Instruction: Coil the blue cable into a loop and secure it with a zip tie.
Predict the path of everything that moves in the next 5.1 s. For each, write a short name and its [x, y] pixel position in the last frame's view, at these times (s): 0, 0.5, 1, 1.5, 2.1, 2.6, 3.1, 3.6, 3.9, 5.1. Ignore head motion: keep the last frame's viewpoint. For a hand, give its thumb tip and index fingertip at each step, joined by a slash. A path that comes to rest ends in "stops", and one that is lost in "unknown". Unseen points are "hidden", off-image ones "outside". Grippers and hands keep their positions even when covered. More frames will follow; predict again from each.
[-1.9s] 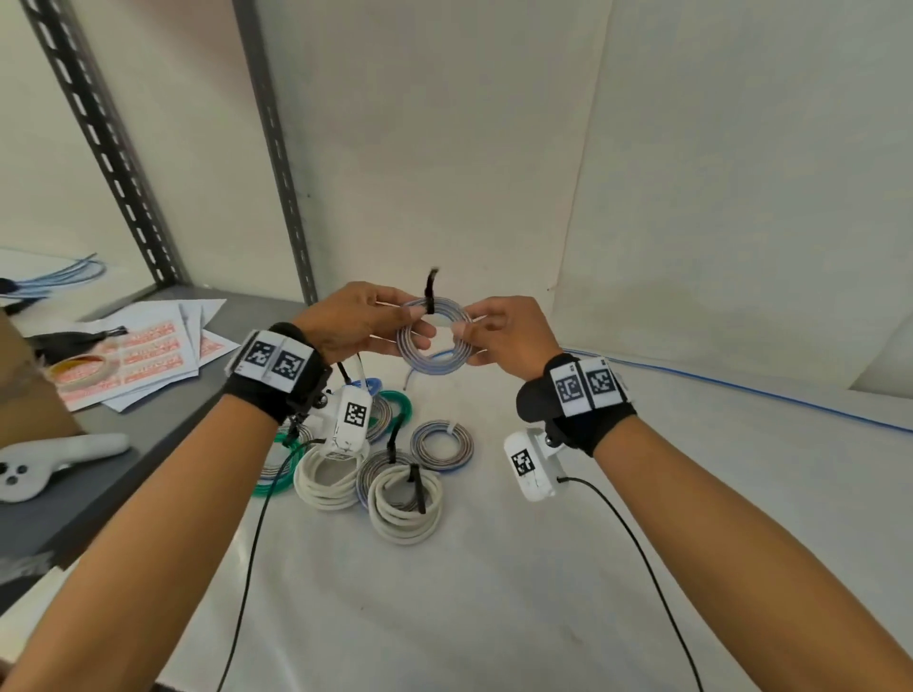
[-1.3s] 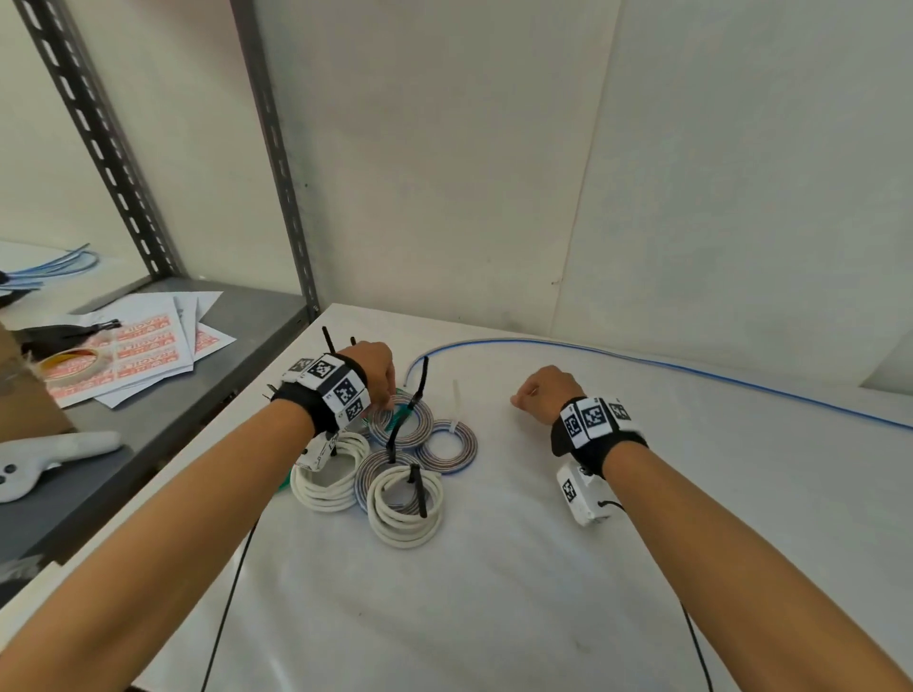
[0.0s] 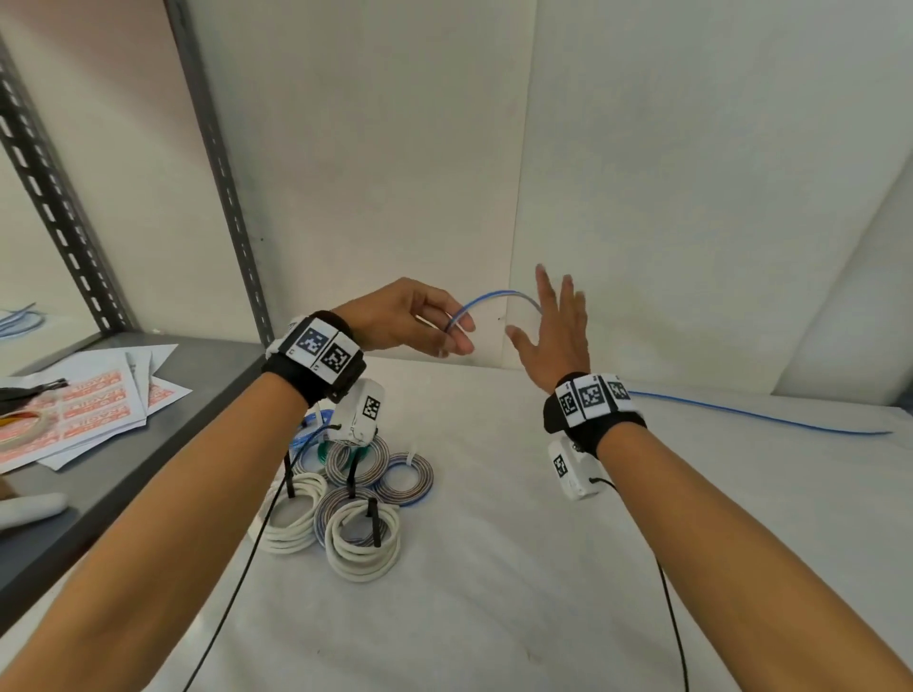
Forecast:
long blue cable: [521, 295] [527, 302] [531, 333] [564, 318] [551, 370] [535, 395] [530, 364] [535, 376] [532, 403] [537, 368]
left hand: [445, 345]/[461, 332] [478, 294]/[479, 304] [520, 340]/[515, 339] [546, 335]/[549, 342] [526, 378]/[533, 368] [523, 393]/[527, 392] [508, 360]/[513, 360] [519, 367]/[522, 361] [527, 396]/[528, 394] [520, 363]/[522, 358]
right hand: [515, 329]/[542, 273] [543, 322]/[535, 343] [560, 330]/[559, 328] [597, 335]/[609, 313] [555, 372]/[539, 365] [536, 379]/[530, 371] [555, 365]/[549, 357] [553, 366]/[552, 361] [539, 389]/[534, 388] [559, 362]/[558, 359]

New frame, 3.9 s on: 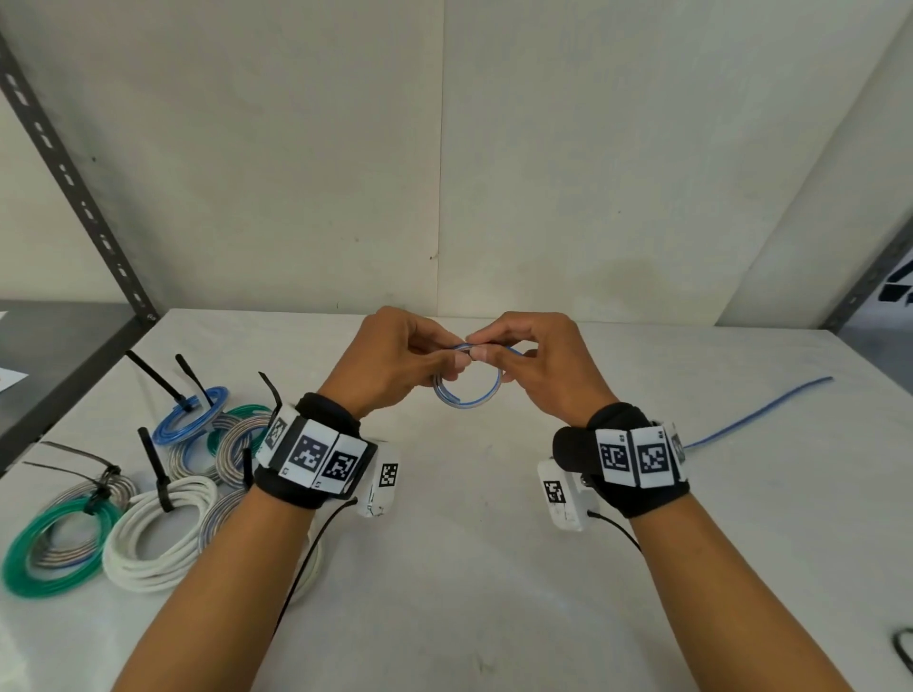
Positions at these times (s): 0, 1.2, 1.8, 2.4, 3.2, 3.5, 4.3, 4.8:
long blue cable: [468, 375] [472, 330] [465, 320] [484, 340] [484, 359] [470, 339] [458, 311] [452, 300]
left hand: [464, 357]/[466, 354] [452, 318]/[456, 309] [437, 307]/[440, 306] [462, 323]/[468, 325] [465, 343]/[471, 347] [447, 321]/[454, 326] [431, 300]/[440, 302] [422, 287]/[432, 288]
right hand: [478, 348]/[472, 347] [501, 313]/[500, 309] [512, 298]/[515, 299] [482, 314]/[529, 308] [461, 346]/[510, 319] [480, 337]/[489, 335] [495, 313]/[496, 284] [498, 307]/[494, 301]

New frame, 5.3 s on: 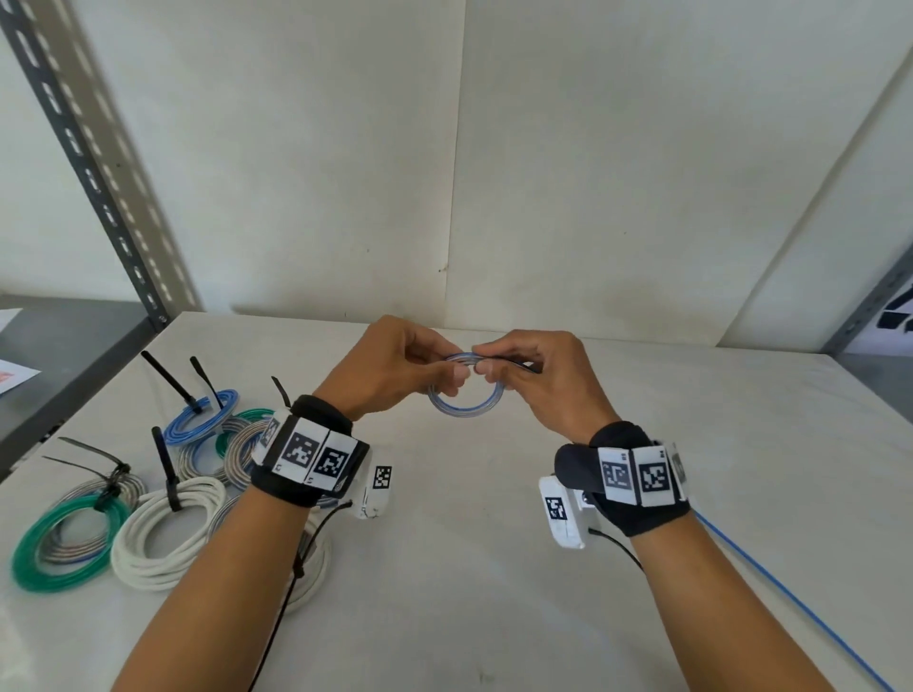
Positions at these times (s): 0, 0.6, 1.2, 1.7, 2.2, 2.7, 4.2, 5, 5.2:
long blue cable: [465, 384] [471, 343] [473, 393] [473, 348] [473, 334] [481, 329] [468, 389] [458, 334] [474, 379]
left hand: [465, 368]/[465, 361] [449, 322]/[452, 320] [467, 383]/[465, 375] [453, 343]/[453, 330] [452, 334]/[449, 322] [465, 331]/[459, 322] [466, 312]/[463, 371] [418, 284]/[440, 328] [463, 310]/[464, 371]
right hand: [482, 365]/[477, 352] [508, 328]/[503, 323] [485, 366]/[479, 358] [514, 333]/[511, 334] [515, 330]/[510, 326] [518, 329]/[516, 317] [487, 359]/[484, 347] [493, 334]/[492, 315] [491, 350]/[481, 338]

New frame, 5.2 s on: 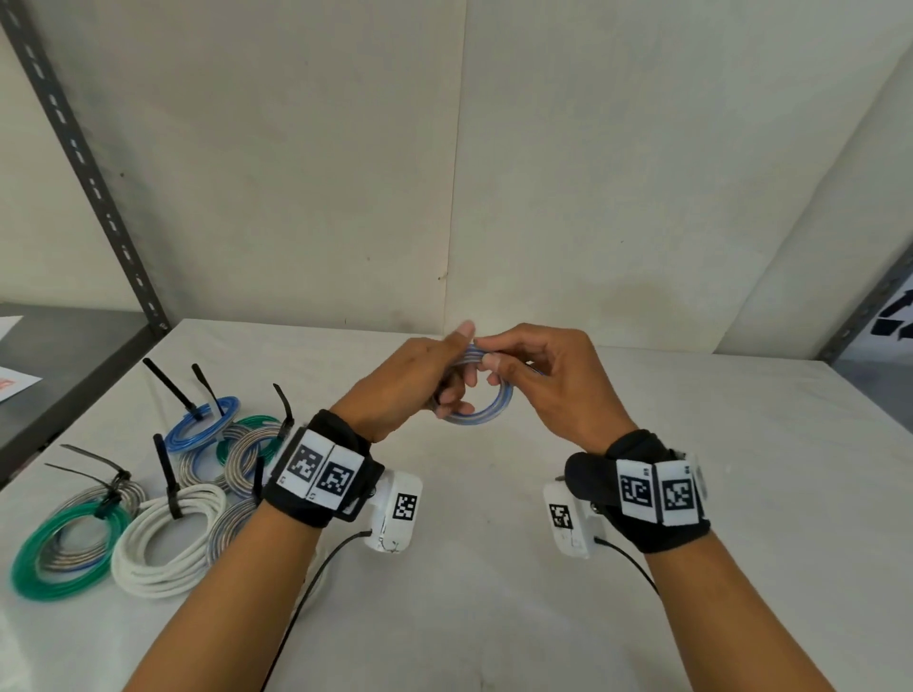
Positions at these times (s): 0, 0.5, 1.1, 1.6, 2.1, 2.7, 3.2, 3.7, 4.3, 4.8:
long blue cable: [474, 385] [453, 337] [467, 386] [469, 364] [486, 357] [457, 351] [459, 339] [477, 387] [467, 359] [464, 349]
left hand: [463, 318]/[464, 378] [414, 281]/[422, 329] [462, 368]/[467, 369] [457, 344]/[463, 342] [466, 328]/[478, 350] [432, 292]/[433, 337] [414, 292]/[433, 331] [466, 320]/[472, 368] [443, 297]/[446, 345] [422, 297]/[439, 335]
right hand: [491, 356]/[481, 345] [478, 351]/[488, 332] [504, 355]/[494, 338] [503, 349]/[495, 327] [504, 346]/[512, 333] [511, 340]/[499, 330] [485, 346]/[496, 321] [509, 349]/[489, 334] [497, 355]/[511, 342] [494, 353]/[507, 334]

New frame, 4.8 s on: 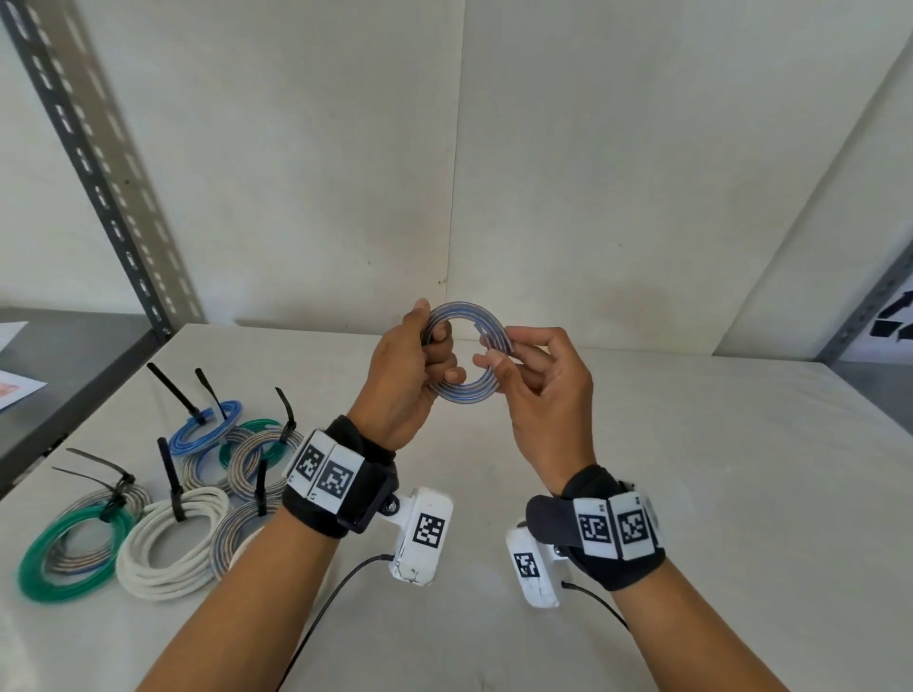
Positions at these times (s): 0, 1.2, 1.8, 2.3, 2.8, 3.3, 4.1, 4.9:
long blue cable: [464, 352] [756, 498] [784, 541] [448, 393] [388, 398] [398, 404] [397, 407] [431, 436]
black zip tie: hidden outside outside [495, 453] [409, 373] [407, 395] [411, 398] [436, 358]
left hand: [422, 301]/[439, 338] [786, 442]/[773, 483] [812, 489]/[799, 536] [428, 353]/[429, 387] [371, 358]/[386, 373] [386, 355]/[408, 358] [390, 362]/[407, 377] [428, 374]/[431, 410]
right hand: [493, 356]/[506, 337] [870, 495]/[835, 484] [903, 630]/[899, 620] [486, 425]/[479, 433] [410, 380]/[405, 384] [414, 371]/[416, 415] [409, 351]/[410, 395] [447, 318]/[442, 324]

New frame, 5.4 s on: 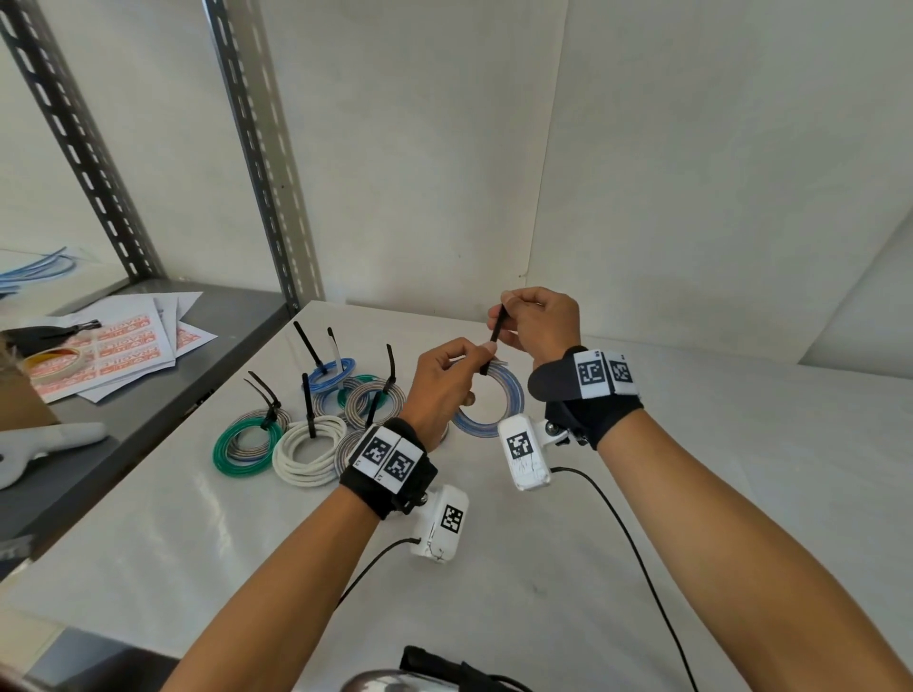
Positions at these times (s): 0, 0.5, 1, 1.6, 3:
long blue cable: [488, 399] [444, 386] [451, 396] [443, 381] [432, 427]
black zip tie: [494, 337] [464, 315] [464, 331] [465, 332] [465, 390]
left hand: [490, 347]/[487, 371] [449, 330]/[442, 349] [453, 377]/[455, 375] [430, 370]/[430, 368] [580, 479]/[559, 419]
right hand: [507, 296]/[502, 302] [467, 316]/[457, 313] [456, 326]/[468, 330] [461, 366]/[458, 361] [681, 365]/[694, 363]

